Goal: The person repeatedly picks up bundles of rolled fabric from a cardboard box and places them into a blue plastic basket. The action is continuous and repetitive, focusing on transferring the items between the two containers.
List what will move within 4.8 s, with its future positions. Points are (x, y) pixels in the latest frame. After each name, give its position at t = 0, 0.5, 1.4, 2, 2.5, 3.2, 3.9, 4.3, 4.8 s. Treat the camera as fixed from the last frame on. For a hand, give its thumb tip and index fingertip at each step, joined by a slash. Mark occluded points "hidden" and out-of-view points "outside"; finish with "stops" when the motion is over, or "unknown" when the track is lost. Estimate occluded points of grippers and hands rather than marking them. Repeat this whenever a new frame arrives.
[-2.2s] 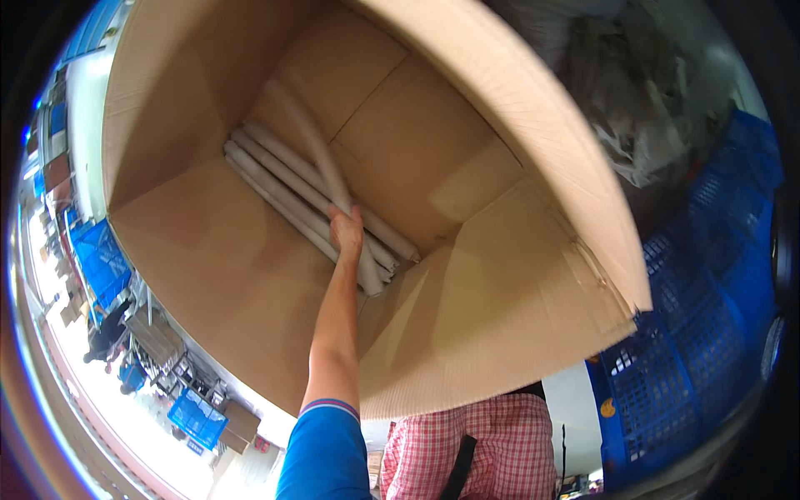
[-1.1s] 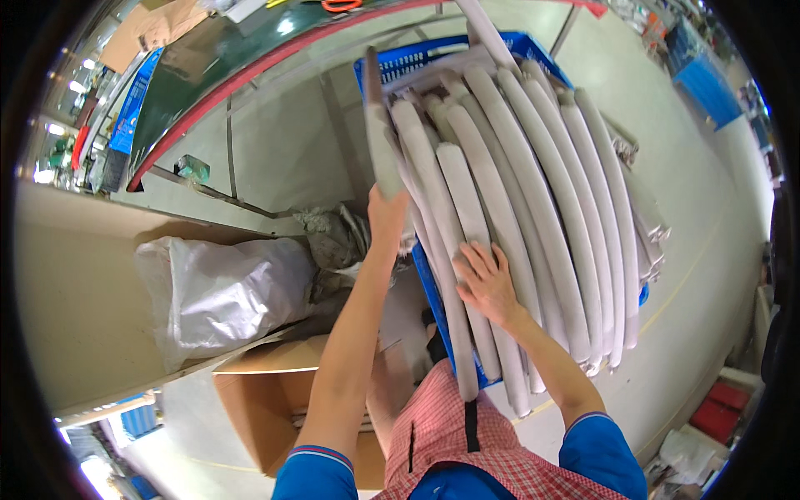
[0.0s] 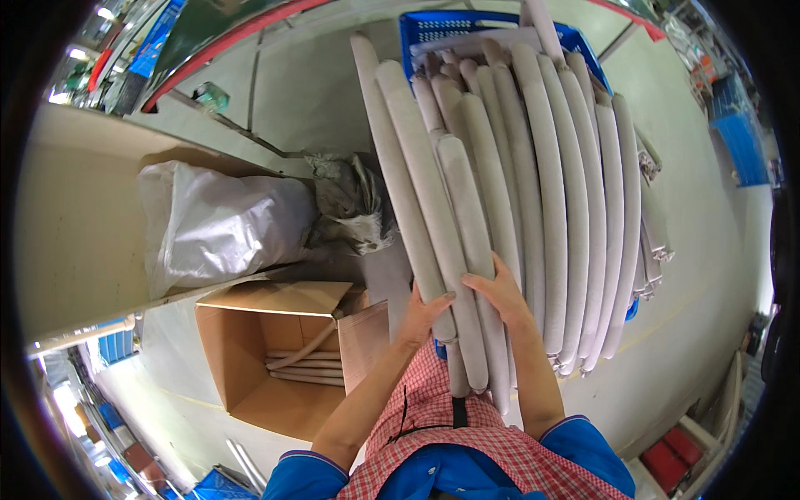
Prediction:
bundle of grey fabric rolls: (440, 231) (415, 247) (368, 308) (309, 389) (309, 401) (297, 344) stops
grey fabric roll: hidden hidden hidden (381, 253) (381, 253) (362, 307) (335, 291) (303, 391) (457, 251)
grey fabric roll: hidden hidden hidden hidden (374, 259) (374, 259) (394, 250) (323, 287) (460, 219)
left hand: (451, 295)/(438, 271) (434, 322)/(424, 296) (390, 352)/(393, 340) (362, 414)/(361, 406) (362, 436)/(361, 422) (375, 335)/(371, 330) (383, 358)/(389, 353) (333, 347)/(349, 321) (477, 276)/(464, 252)
right hand: (465, 278)/(475, 253) (440, 305)/(449, 267) (396, 295)/(419, 275) (398, 348)/(387, 306) (280, 368)/(276, 345) (380, 306)/(391, 296) (391, 273)/(404, 267) (358, 356)/(362, 325) (528, 268)/(567, 239)

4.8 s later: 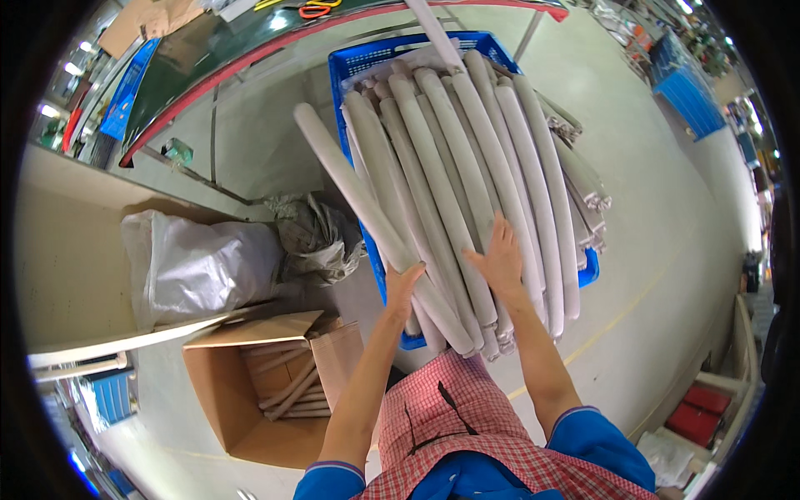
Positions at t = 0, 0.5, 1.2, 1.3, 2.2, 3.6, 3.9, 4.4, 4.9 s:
grey fabric roll: (381, 231) (385, 229) (282, 373) (252, 420) hidden hidden hidden hidden hidden
bundle of grey fabric rolls: (460, 212) (455, 215) (327, 335) (312, 388) (284, 367) (284, 367) hidden hidden hidden
bundle of grey fabric rolls: hidden hidden hidden hidden (440, 222) (412, 221) (341, 362) (280, 368) (280, 368)
left hand: (421, 266)/(409, 250) (428, 273)/(421, 265) (385, 382)/(377, 367) (344, 416)/(341, 406) (454, 241)/(413, 235) (425, 250)/(415, 238) (361, 383)/(359, 374) (302, 356)/(301, 346) (492, 197)/(461, 199)
right hand: (470, 251)/(500, 214) (472, 264)/(487, 232) (374, 388)/(360, 332) (327, 414)/(322, 380) (467, 264)/(485, 232) (431, 244)/(434, 220) (336, 379)/(332, 350) (333, 328)/(329, 306) (497, 211)/(518, 191)

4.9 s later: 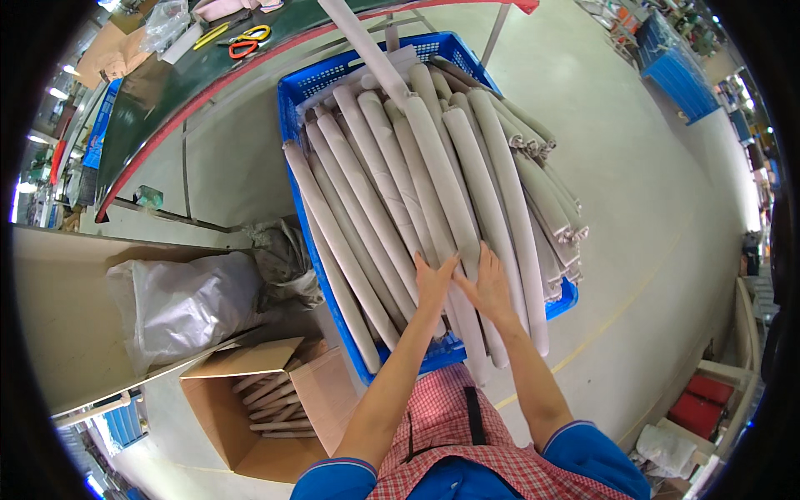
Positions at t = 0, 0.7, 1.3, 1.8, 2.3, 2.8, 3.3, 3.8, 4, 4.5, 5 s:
bundle of grey fabric rolls: (444, 225) (425, 236) (314, 373) (273, 411) (273, 411) (273, 411) (273, 411) (273, 411) (273, 411) (273, 411) hidden
bundle of grey fabric rolls: hidden (482, 220) (482, 220) (482, 220) (482, 220) (457, 214) (413, 158) (400, 155) (382, 171) (295, 398) (264, 453)
left hand: (453, 257)/(422, 253) (437, 301)/(411, 278) (323, 430)/(315, 418) (246, 460)/(245, 453) (439, 296)/(435, 284) (468, 256)/(460, 249) (384, 145)/(394, 145) (386, 174)/(375, 164) (368, 232)/(349, 206) (298, 457)/(290, 431) (254, 483)/(252, 483)
right hand: (457, 275)/(484, 248) (451, 292)/(455, 271) (313, 428)/(311, 401) (239, 452)/(225, 434) (511, 266)/(534, 250) (477, 275)/(491, 241) (434, 156)/(440, 141) (430, 162)/(429, 147) (426, 229)/(422, 201) (335, 463)/(322, 425) (253, 461)/(242, 436)

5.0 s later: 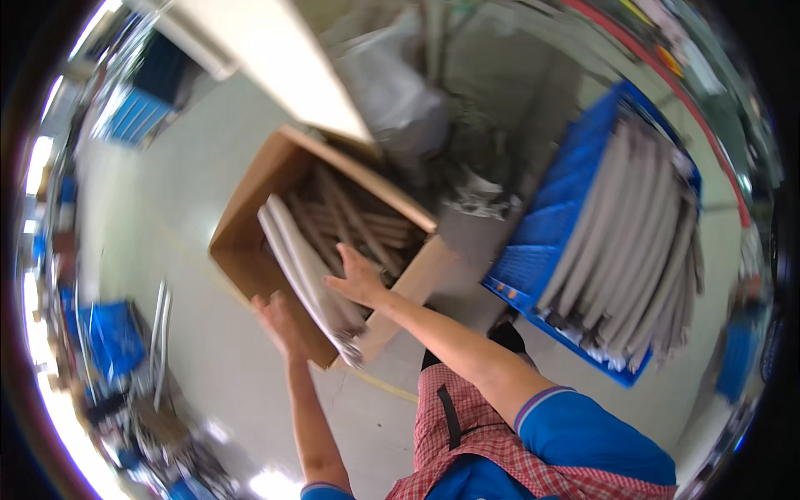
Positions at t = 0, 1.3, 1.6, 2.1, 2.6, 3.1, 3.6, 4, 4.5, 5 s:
bundle of grey fabric rolls: (310, 278) (350, 258) (350, 258) (350, 258) hidden hidden hidden hidden hidden hidden
bundle of grey fabric rolls: hidden (575, 240) (582, 244) (559, 243) (325, 295) (341, 261) stops
bundle of grey fabric rolls: hidden hidden hidden hidden hidden (604, 238) (599, 219) (603, 226) (587, 237) (580, 221)
left hand: (278, 298)/(265, 293) (613, 254)/(593, 242) (616, 256)/(601, 248) (602, 290)/(576, 262) (326, 295)/(328, 294) (558, 269)/(547, 248) (573, 238)/(560, 236) (600, 250)/(578, 236) (591, 262)/(573, 249) (582, 279)/(574, 268)
right hand: (324, 280)/(340, 245) (623, 279)/(633, 271) (628, 280)/(638, 274) (604, 299)/(608, 277) (361, 283)/(372, 251) (615, 274)/(627, 275) (597, 262)/(611, 257) (609, 274)/(618, 264) (602, 271)/(603, 264) (606, 283)/(605, 266)

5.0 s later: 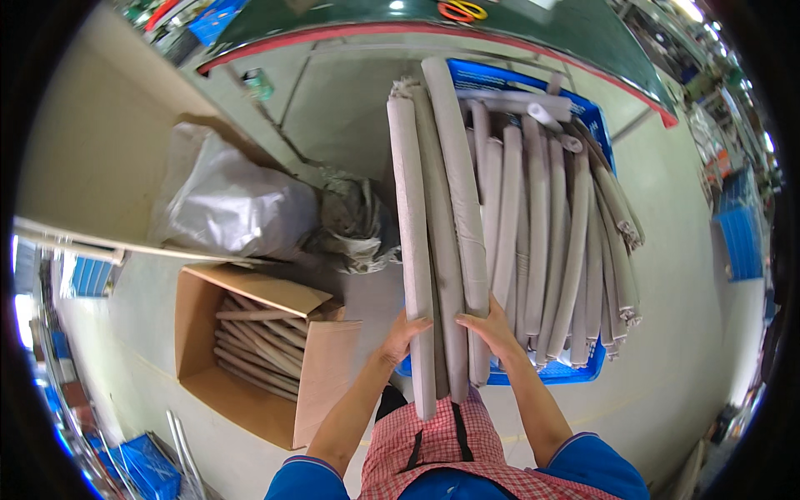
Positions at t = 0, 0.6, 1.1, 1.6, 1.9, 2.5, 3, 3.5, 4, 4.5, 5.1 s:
bundle of grey fabric rolls: (440, 244) (300, 395) (262, 375) (253, 349) (253, 349) (253, 349) (253, 349) hidden hidden hidden hidden
bundle of grey fabric rolls: hidden hidden hidden (510, 241) (510, 241) (508, 257) (375, 316) (245, 360) (256, 351) stops
bundle of grey fabric rolls: hidden hidden hidden hidden hidden hidden hidden hidden (522, 253) (510, 241) (499, 231)
left hand: (426, 322)/(431, 305) (265, 418)/(279, 407) (230, 399)/(234, 390) (357, 335)/(364, 325) (491, 277)/(457, 259) (511, 270)/(501, 262) (378, 379)/(355, 355) (214, 368)/(222, 366) (472, 318)/(471, 310) (512, 260)/(495, 253) (514, 257)/(503, 248)
right hand: (457, 319)/(467, 292) (274, 408)/(286, 385) (232, 383)/(243, 365) (470, 303)/(482, 290) (539, 269)/(563, 261) (524, 280)/(529, 268) (385, 395)/(387, 351) (228, 351)/(240, 331) (544, 283)/(551, 275) (520, 259)/(527, 255) (517, 256)/(515, 252)

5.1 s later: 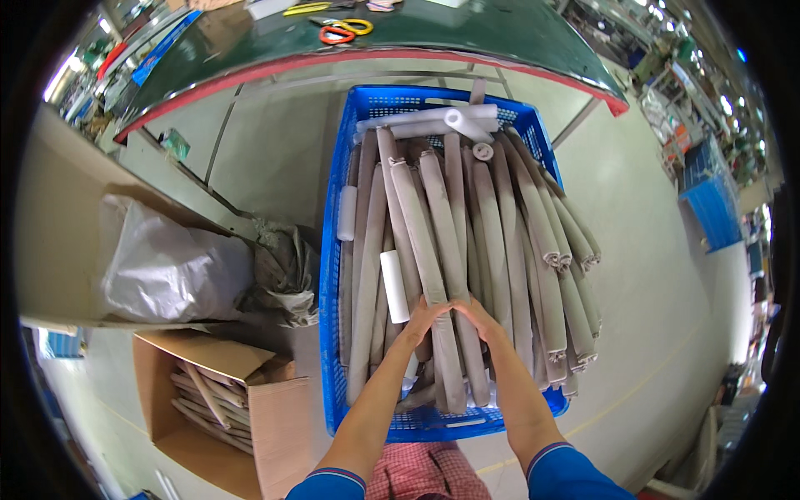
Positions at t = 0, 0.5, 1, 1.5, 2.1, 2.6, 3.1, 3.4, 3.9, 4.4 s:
bundle of grey fabric rolls: (438, 275) (370, 311) (237, 465) (213, 419) (213, 419) (213, 419) (213, 419) (213, 419) hidden hidden
bundle of grey fabric rolls: hidden hidden hidden hidden (435, 282) (439, 284) (448, 296) (389, 335) (228, 456) (205, 405)
left hand: (452, 305)/(443, 293) (376, 395)/(352, 354) (214, 472)/(220, 466) (250, 436)/(255, 432) (427, 328)/(403, 315) (441, 321)/(404, 308) (445, 328)/(428, 314) (367, 406)/(353, 373) (222, 464)/(222, 461) (257, 445)/(261, 440)
right hand: (456, 303)/(458, 296) (409, 393)/(417, 365) (200, 477)/(215, 458) (277, 437)/(277, 428) (493, 306)/(515, 290) (454, 331)/(468, 313) (464, 328)/(461, 325) (403, 404)/(404, 388) (214, 457)/(223, 442) (296, 410)/(294, 397)

